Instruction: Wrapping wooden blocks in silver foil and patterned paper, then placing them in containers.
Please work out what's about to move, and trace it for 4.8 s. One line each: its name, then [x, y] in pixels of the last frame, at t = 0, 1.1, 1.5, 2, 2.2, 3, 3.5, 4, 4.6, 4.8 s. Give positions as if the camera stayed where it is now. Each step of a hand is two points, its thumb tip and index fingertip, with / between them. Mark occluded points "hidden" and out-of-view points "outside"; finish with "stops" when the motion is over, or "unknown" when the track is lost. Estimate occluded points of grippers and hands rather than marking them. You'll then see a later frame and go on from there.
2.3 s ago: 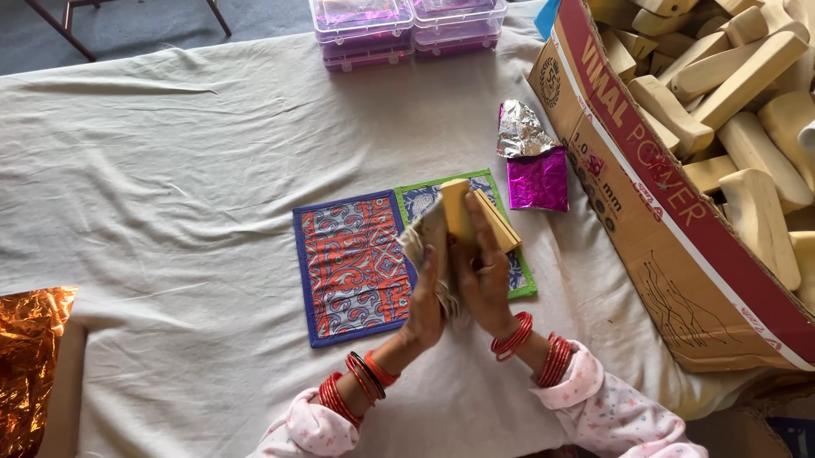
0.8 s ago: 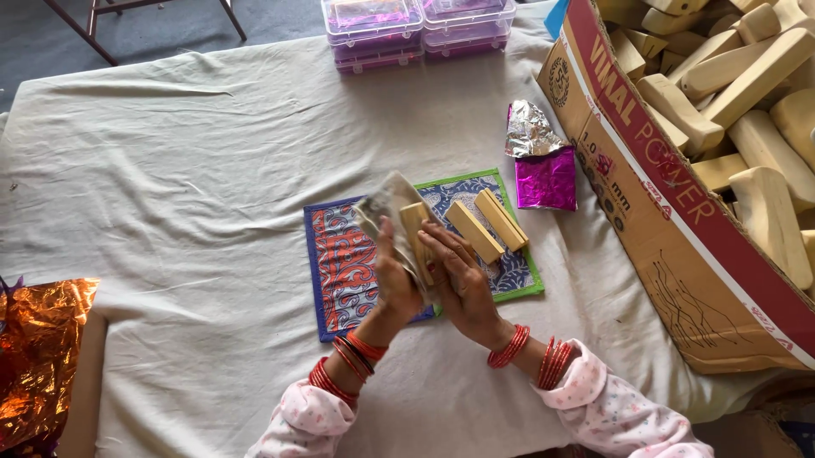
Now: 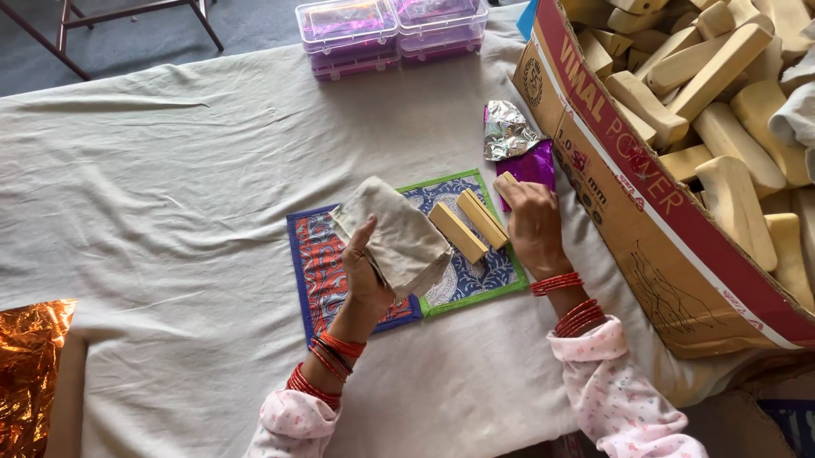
grey folded cloth: [395, 234] [380, 212] [402, 232] [422, 250] [384, 212] [431, 255] [370, 214] [394, 232] [368, 222] [362, 216]
small wooden block: [507, 182] [518, 211] stops
small wooden block: [457, 232] [393, 257] [422, 228] [436, 187] [390, 251] [453, 176] [384, 244] [412, 216] [397, 231] [381, 242]
left hand: [368, 216]/[393, 206] [365, 227]/[409, 224] [404, 241]/[432, 223] [402, 233]/[438, 220] [359, 223]/[404, 211] [407, 238]/[448, 231] [348, 225]/[385, 206] [388, 236]/[416, 217] [364, 225]/[397, 206] [343, 223]/[383, 208]
right hand: [515, 194]/[501, 170] [412, 280]/[403, 242] [436, 254]/[438, 213] [437, 215]/[445, 169] [406, 276]/[407, 229] [452, 202]/[468, 158] [401, 280]/[385, 247] [422, 257]/[421, 217] [410, 269]/[406, 229] [402, 277]/[390, 233]

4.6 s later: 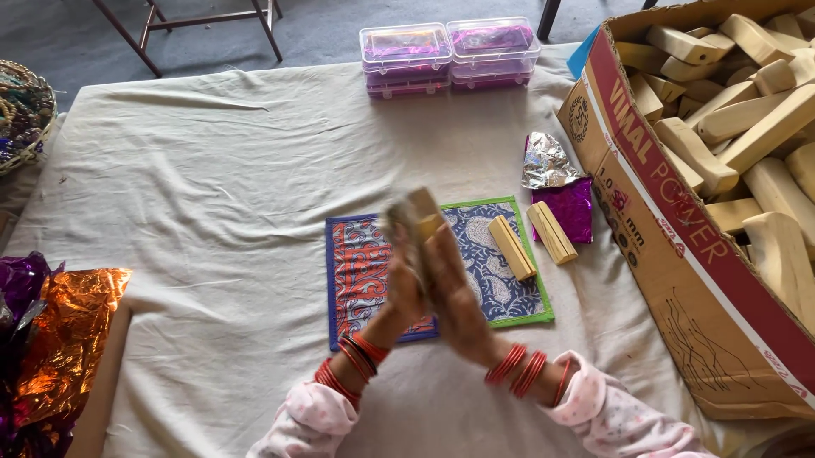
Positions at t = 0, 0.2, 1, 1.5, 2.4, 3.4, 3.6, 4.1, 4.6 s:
grey folded cloth: [402, 229] [397, 222] [451, 264] [408, 224] [445, 253] [451, 251] [427, 243] [445, 259] [449, 259]
small wooden block: [432, 239] [415, 248] [489, 209] [417, 259] [469, 215] [494, 218] [462, 234] [479, 217] [482, 216]
left hand: [399, 231]/[431, 217] [378, 228]/[417, 218] [427, 244]/[464, 235] [389, 233]/[426, 229] [444, 259]/[457, 242] [437, 265]/[454, 246] [428, 250]/[445, 233] [437, 264]/[458, 252] [430, 267]/[451, 251]
right hand: [439, 279]/[441, 238] [430, 285]/[425, 241] [487, 230]/[503, 186] [426, 291]/[426, 250] [465, 252]/[476, 210] [473, 260]/[487, 216] [464, 272]/[478, 225] [471, 259]/[491, 210] [472, 256]/[488, 208]

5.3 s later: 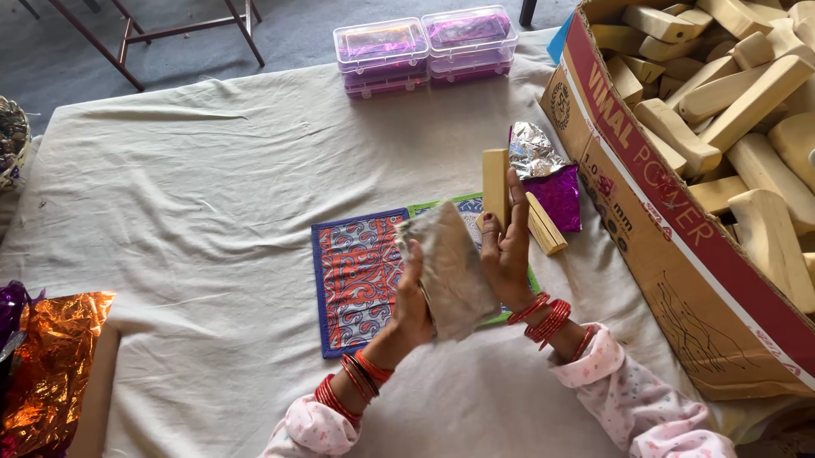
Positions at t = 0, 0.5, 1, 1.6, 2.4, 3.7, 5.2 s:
grey folded cloth: [448, 267] [405, 223] [385, 221] [391, 216] [427, 262] [452, 269] [401, 232]
small wooden block: [495, 186] [404, 255] [399, 264] [403, 256] [438, 214] [468, 212] [418, 244]
left hand: [416, 243]/[455, 233] [379, 238]/[418, 227] [364, 227]/[399, 211] [372, 231]/[406, 221] [405, 242]/[442, 228] [438, 270]/[461, 254] [388, 240]/[424, 225]
right hand: [486, 221]/[505, 175] [425, 290]/[420, 246] [420, 298]/[416, 252] [422, 293]/[420, 248] [449, 253]/[448, 209] [465, 241]/[476, 195] [431, 283]/[416, 250]

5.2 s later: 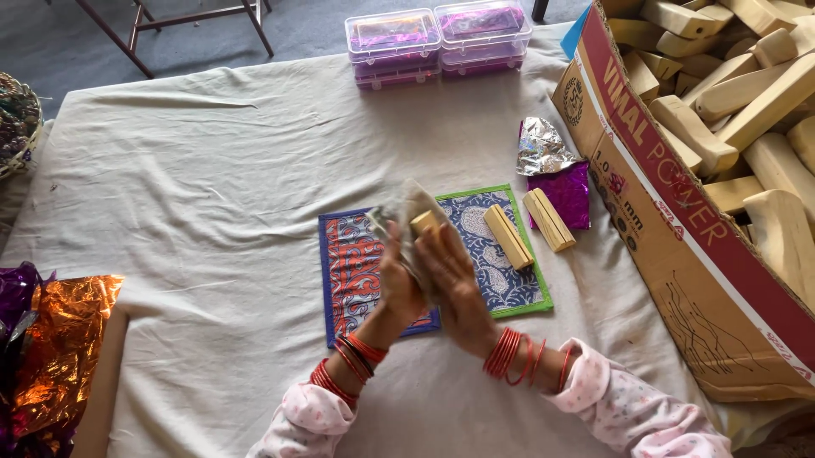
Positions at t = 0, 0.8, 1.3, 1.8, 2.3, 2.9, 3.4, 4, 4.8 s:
grey folded cloth: [407, 223] [450, 249] [448, 245] [417, 233] [441, 252] [460, 261] [451, 259] [464, 261] [453, 256]
small wooden block: [425, 234] [477, 198] [480, 195] [517, 179] [522, 200] stops
small wooden block: [508, 237] [508, 237] [508, 237] [508, 237] [476, 207] [490, 206] [483, 208] [502, 194] [484, 212]
left hand: [394, 230]/[430, 216] [445, 262]/[452, 243] [418, 239]/[448, 225] [387, 213]/[414, 204] [413, 232]/[446, 226] [444, 255]/[481, 242] [428, 244]/[464, 229] [436, 242]/[477, 233] [435, 254]/[452, 241]
right hand: [437, 274]/[423, 240] [481, 233]/[487, 186] [490, 234]/[481, 190] [512, 197]/[501, 176] [465, 222]/[479, 176] [481, 225]/[494, 180] [464, 237]/[480, 191] [488, 207]/[506, 166] [481, 227]/[498, 182]

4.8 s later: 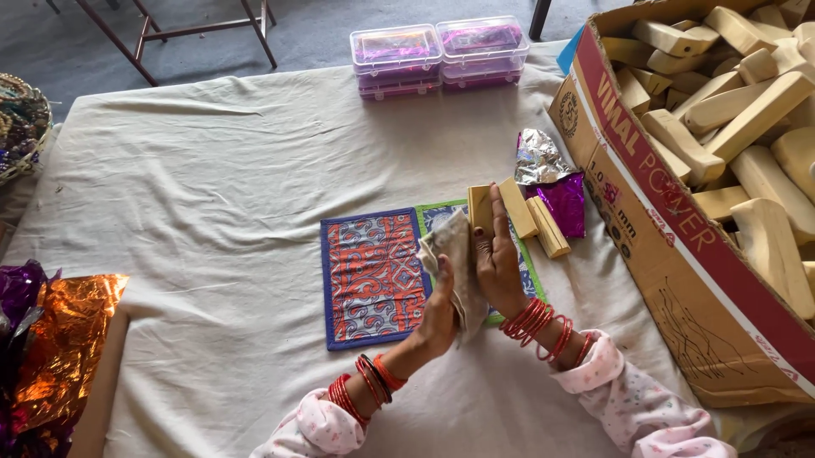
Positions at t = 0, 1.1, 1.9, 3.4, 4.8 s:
grey folded cloth: [452, 261] [451, 264] [429, 253] [448, 252] [396, 222]
small wooden block: [481, 211] [476, 206] [453, 225] [483, 198] [425, 253]
left hand: [434, 258]/[451, 247] [429, 248]/[466, 235] [426, 253]/[454, 238] [436, 259]/[459, 242] [375, 230]/[404, 216]
right hand: [479, 232]/[495, 188] [477, 232]/[485, 192] [459, 258]/[464, 216] [473, 244]/[484, 201] [430, 299]/[420, 253]

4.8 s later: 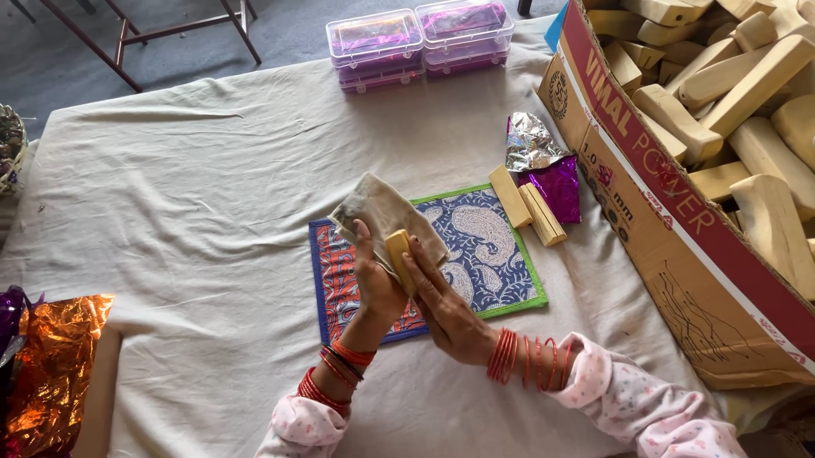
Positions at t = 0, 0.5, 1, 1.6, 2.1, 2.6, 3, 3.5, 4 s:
grey folded cloth: [385, 219] [397, 234] [430, 261] [431, 257] [434, 258] [401, 231] [428, 256] [437, 253] [409, 252]
small wooden block: [402, 258] [414, 231] [448, 210] [447, 205] [451, 199] [403, 246] [438, 206] [459, 190] [423, 220]
left hand: [362, 229]/[393, 212] [396, 242]/[423, 225] [417, 245]/[449, 229] [413, 239]/[448, 226] [408, 239]/[444, 226] [376, 230]/[416, 220] [412, 243]/[433, 227] [414, 245]/[444, 229] [385, 235]/[417, 222]
right hand: [421, 297]/[408, 251] [428, 272]/[426, 230] [452, 247]/[452, 203] [450, 246]/[457, 199] [458, 237]/[462, 192] [423, 286]/[407, 253] [447, 247]/[444, 205] [457, 231]/[466, 187] [436, 258]/[436, 217]

